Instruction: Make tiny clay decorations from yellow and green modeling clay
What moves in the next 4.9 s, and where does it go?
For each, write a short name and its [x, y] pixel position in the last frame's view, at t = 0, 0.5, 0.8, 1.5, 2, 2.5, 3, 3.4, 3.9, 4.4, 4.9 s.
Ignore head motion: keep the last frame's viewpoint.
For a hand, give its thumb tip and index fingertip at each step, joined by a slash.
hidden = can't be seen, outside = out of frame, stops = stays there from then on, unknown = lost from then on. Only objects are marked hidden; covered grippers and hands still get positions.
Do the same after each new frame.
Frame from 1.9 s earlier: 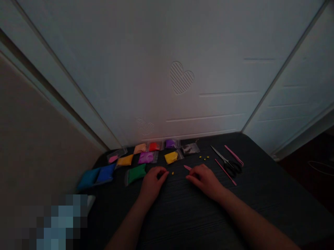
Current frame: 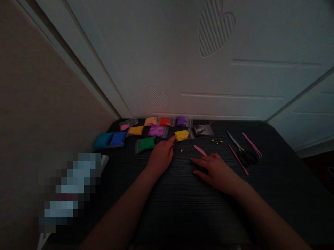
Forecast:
pink plastic clay knife: [201, 151] [207, 151] [210, 153] [208, 150] stops
right hand: [196, 173]/[191, 161] [194, 178]/[189, 164] [192, 182]/[187, 167] [192, 183]/[187, 167] [194, 180]/[189, 164] [198, 166]/[195, 159] [194, 163]/[193, 162] [194, 162]/[193, 161] [197, 163]/[194, 159] [197, 163]/[194, 162] [196, 168]/[190, 163]

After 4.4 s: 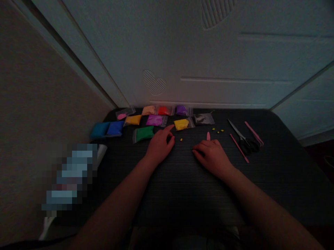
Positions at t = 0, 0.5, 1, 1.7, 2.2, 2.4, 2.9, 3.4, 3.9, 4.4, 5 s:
left hand: [174, 138]/[175, 126] [174, 138]/[175, 126] [174, 137]/[175, 126] [173, 137]/[175, 126] [173, 137]/[175, 126] [173, 137]/[175, 126] [173, 137]/[175, 126] [173, 137]/[175, 126] [173, 137]/[175, 127] [174, 138]/[179, 133] [176, 138]/[178, 137]

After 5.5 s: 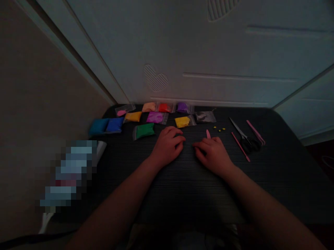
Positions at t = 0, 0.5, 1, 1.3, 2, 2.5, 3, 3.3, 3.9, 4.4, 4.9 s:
left hand: [182, 142]/[185, 140] [181, 140]/[184, 139] [180, 139]/[184, 138] [179, 139]/[183, 137] [179, 138]/[182, 137] [179, 138]/[183, 137] [179, 138]/[183, 137] [179, 138]/[183, 137] [179, 138]/[182, 137] [179, 138]/[183, 137] [178, 133]/[179, 127]
right hand: [197, 149]/[193, 147] [197, 150]/[192, 146] [197, 151]/[192, 146] [196, 154]/[190, 149] [199, 151]/[192, 144] [199, 152]/[191, 147] [198, 152]/[192, 147] [198, 153]/[191, 148] [197, 151]/[192, 147] [198, 147]/[195, 144] [201, 136]/[199, 138]

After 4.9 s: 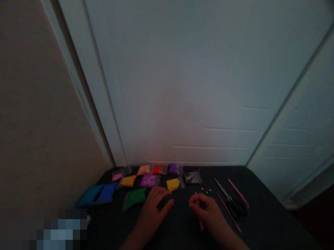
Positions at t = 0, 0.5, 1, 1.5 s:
tiny green clay piece: hidden [200, 201] [194, 219] [192, 213]
left hand: [173, 198]/[174, 192] [187, 218]/[185, 203] [188, 219]/[186, 211] [188, 215]/[187, 208]
right hand: [192, 201]/[190, 203] [200, 209]/[198, 203] [196, 225]/[194, 220] [193, 222]/[194, 217]

